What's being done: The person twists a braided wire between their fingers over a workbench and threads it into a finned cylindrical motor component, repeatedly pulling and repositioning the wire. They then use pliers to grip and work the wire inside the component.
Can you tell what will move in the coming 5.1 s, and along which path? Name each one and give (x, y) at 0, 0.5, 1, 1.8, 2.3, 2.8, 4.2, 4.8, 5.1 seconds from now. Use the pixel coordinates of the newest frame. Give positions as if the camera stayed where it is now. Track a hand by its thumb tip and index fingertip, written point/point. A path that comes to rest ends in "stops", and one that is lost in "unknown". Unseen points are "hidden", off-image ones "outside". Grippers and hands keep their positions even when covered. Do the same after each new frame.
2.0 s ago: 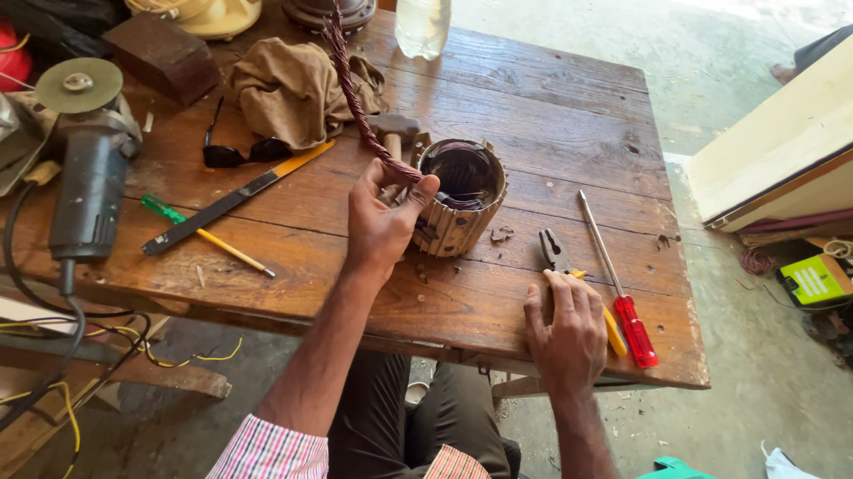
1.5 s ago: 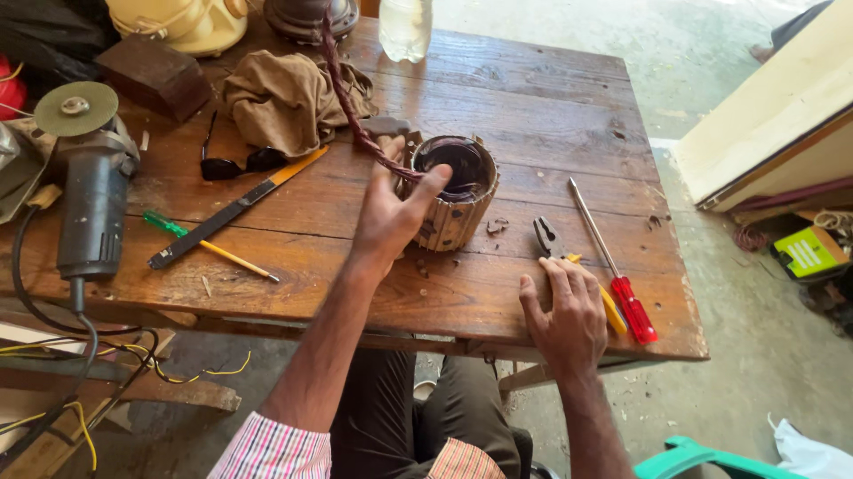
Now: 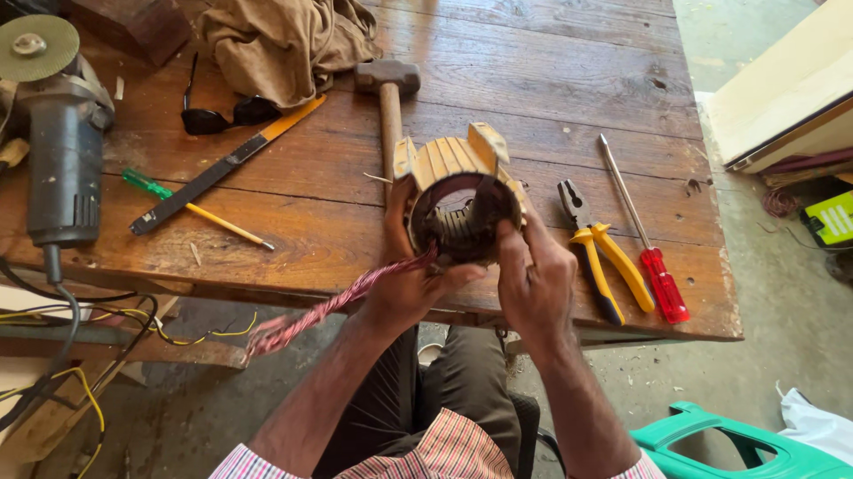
finned cylindrical motor housing: (461, 197) (485, 125) (483, 99) (463, 186) (486, 123) (463, 155) hidden (467, 114) (468, 115)
twisted maroon wire bundle: (340, 301) (369, 98) (329, 90) (406, 279) (433, 213) (464, 287) (445, 261) stops
left hand: (475, 280)/(403, 179) (500, 158)/(439, 88) (509, 194)/(493, 159) (469, 193)/(455, 113) (492, 106)/(468, 44) (448, 188)/(437, 108) unknown
right hand: (509, 222)/(507, 196) (538, 132)/(525, 151) (531, 123)/(535, 101) (503, 192)/(514, 155) (527, 101)/(531, 81) (494, 157)/(500, 125) (471, 179)/(486, 167) (475, 178)/(484, 169) (467, 187)/(490, 184)

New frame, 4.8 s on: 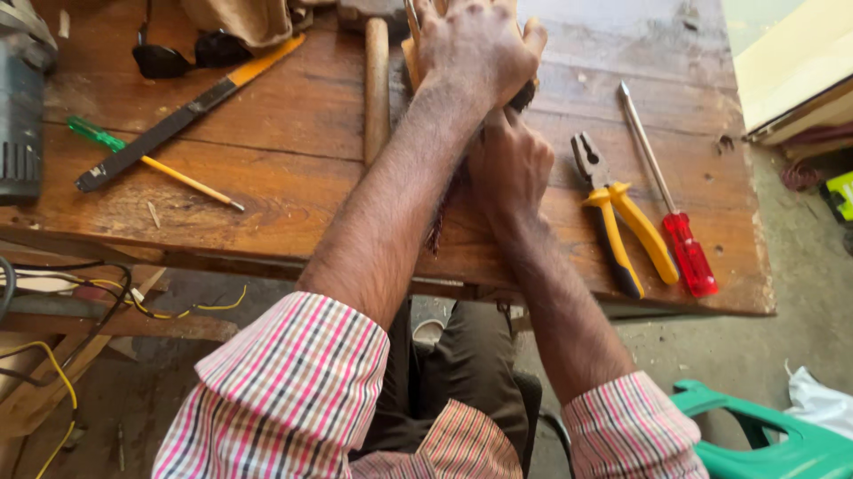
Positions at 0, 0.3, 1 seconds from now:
twisted maroon wire bundle: (440, 220) (439, 223) (476, 198)
left hand: (529, 22)/(493, 4) (528, 18)/outside (533, 9)/(504, 28)
right hand: (477, 123)/(488, 113) (467, 135)/(494, 132) (485, 173)/(495, 173)

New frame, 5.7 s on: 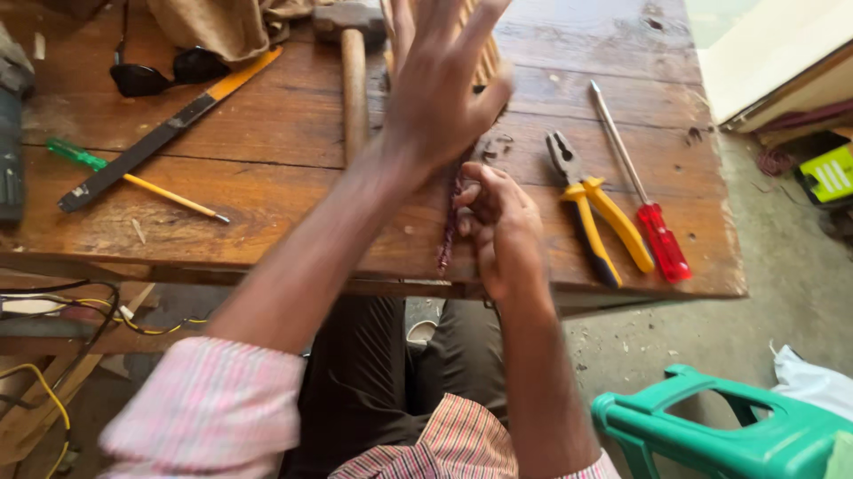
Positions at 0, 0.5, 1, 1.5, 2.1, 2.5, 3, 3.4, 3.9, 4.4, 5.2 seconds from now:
finned cylindrical motor housing: (460, 56) (460, 56) (460, 56) (460, 56) (460, 56) (460, 56) (460, 56) (456, 47) (445, 45) (450, 46) (450, 62)
twisted maroon wire bundle: (452, 213) (464, 197) (463, 182) (459, 183) (463, 168) (465, 160) (484, 183) (465, 205) (460, 212) (450, 214) (484, 172)
left hand: (514, 59)/(499, 10) (449, 236)/(438, 217) (443, 212)/(419, 218) (435, 174)/(428, 209) (436, 152)/(438, 190) (446, 144)/(448, 180) (473, 168)/(458, 111) (529, 112)/(490, 36) (513, 101)/(484, 37) (528, 116)/(490, 41) (501, 195)/(483, 141)
right hand: (492, 170)/(468, 164) (500, 176)/(478, 170) (511, 175)/(485, 163) (500, 179)/(480, 166) (479, 176)/(489, 175) (470, 179)/(473, 173) (507, 156)/(495, 145) (512, 172)/(495, 176) (502, 192)/(485, 181) (490, 201)/(479, 178) (511, 203)/(503, 172)

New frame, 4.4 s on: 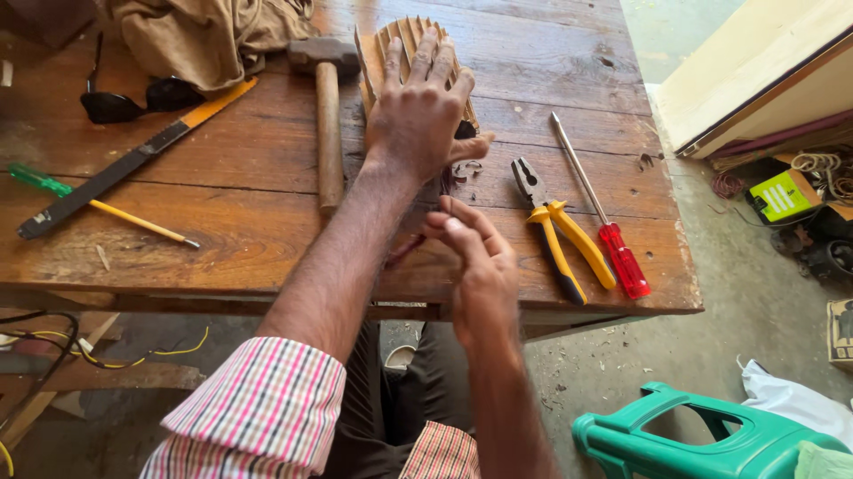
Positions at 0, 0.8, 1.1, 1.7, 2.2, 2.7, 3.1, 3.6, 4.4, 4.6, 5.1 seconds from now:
twisted maroon wire bundle: (420, 237) (451, 196) (436, 221) (446, 213) (440, 227) (441, 218) (437, 224) (424, 237) (430, 237) (426, 242) (436, 241)
yellow-handled pliers: (553, 225) (553, 225) (553, 225) (550, 216) (531, 255) (522, 246) (509, 253) (488, 248) (489, 237) (478, 246) (486, 257)
left hand: (492, 144)/(454, 76) (466, 217)/(448, 166) (420, 249)/(412, 239) (457, 248)/(438, 208) (447, 163)/(467, 176) (432, 152)/(458, 167) (439, 158)/(461, 165) (442, 160)/(465, 176) (447, 157)/(467, 173) (446, 157)/(467, 175) (423, 173)/(437, 187)
right hand: (457, 224)/(447, 201) (478, 225)/(470, 196) (442, 225)/(451, 189) (545, 252)/(573, 241) (543, 294)/(543, 271) (528, 293)/(536, 259) (515, 298)/(525, 265) (501, 290)/(508, 261) (494, 282)/(507, 250) (486, 283)/(503, 256) (491, 294)/(511, 293)

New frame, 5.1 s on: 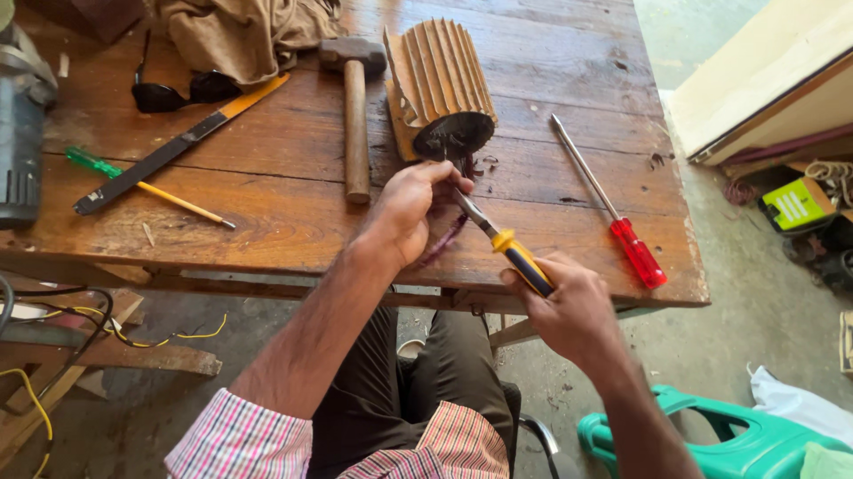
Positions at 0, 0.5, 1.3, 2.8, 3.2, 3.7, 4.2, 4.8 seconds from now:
twisted maroon wire bundle: (454, 229) (452, 204) (466, 175) (463, 183) (463, 187) (462, 191) (462, 184) (454, 221)
yellow-handled pliers: (504, 241) (506, 243) (584, 243) stops
left hand: (445, 164)/(457, 178) (431, 154)/(440, 156) (468, 230)/(461, 216) (458, 227)/(464, 212) (459, 225)/(459, 213) (459, 220)/(456, 214) (459, 221)/(456, 205) (435, 147)/(445, 77)
right hand: (506, 278)/(524, 279) (515, 290)/(522, 266) (457, 200)/(456, 192) (473, 208)/(461, 187) (478, 209)/(476, 188) (474, 228)/(471, 214) (490, 190)/(488, 180) (494, 187)/(491, 168)

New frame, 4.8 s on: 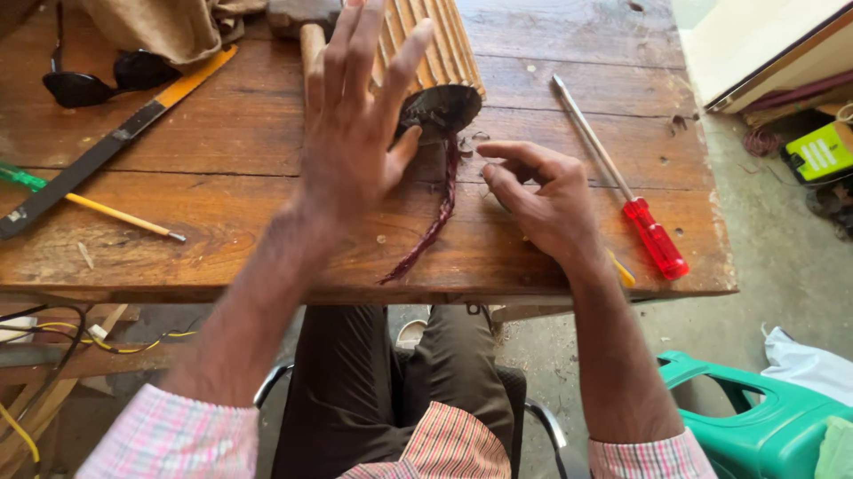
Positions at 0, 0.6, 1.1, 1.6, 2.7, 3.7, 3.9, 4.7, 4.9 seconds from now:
finned cylindrical motor housing: (426, 64) (422, 44) (419, 38) (422, 30) (407, 19) (413, 37) (411, 51) (439, 67) (439, 67)
twisted maroon wire bundle: (443, 216) (432, 229) (419, 232) (406, 221) (425, 194) (449, 194) (489, 115) (569, 45) (569, 45)
left hand: (415, 126)/(417, 38) (421, 120)/(422, 30) (410, 111)/(416, 19) (406, 95)/(424, 6) (421, 101)/(425, 8) (404, 41)/outside (413, 68)/(332, 3) (416, 162)/(376, 105) (383, 121)/(367, 66)
right hand: (488, 173)/(483, 149) (437, 139)/(439, 123) (426, 139)/(441, 140) (426, 119)/(437, 120) (423, 131)/(430, 115) (484, 145)/(491, 126) (508, 130)/(515, 114) (562, 134)/(581, 103) (554, 131)/(569, 102)

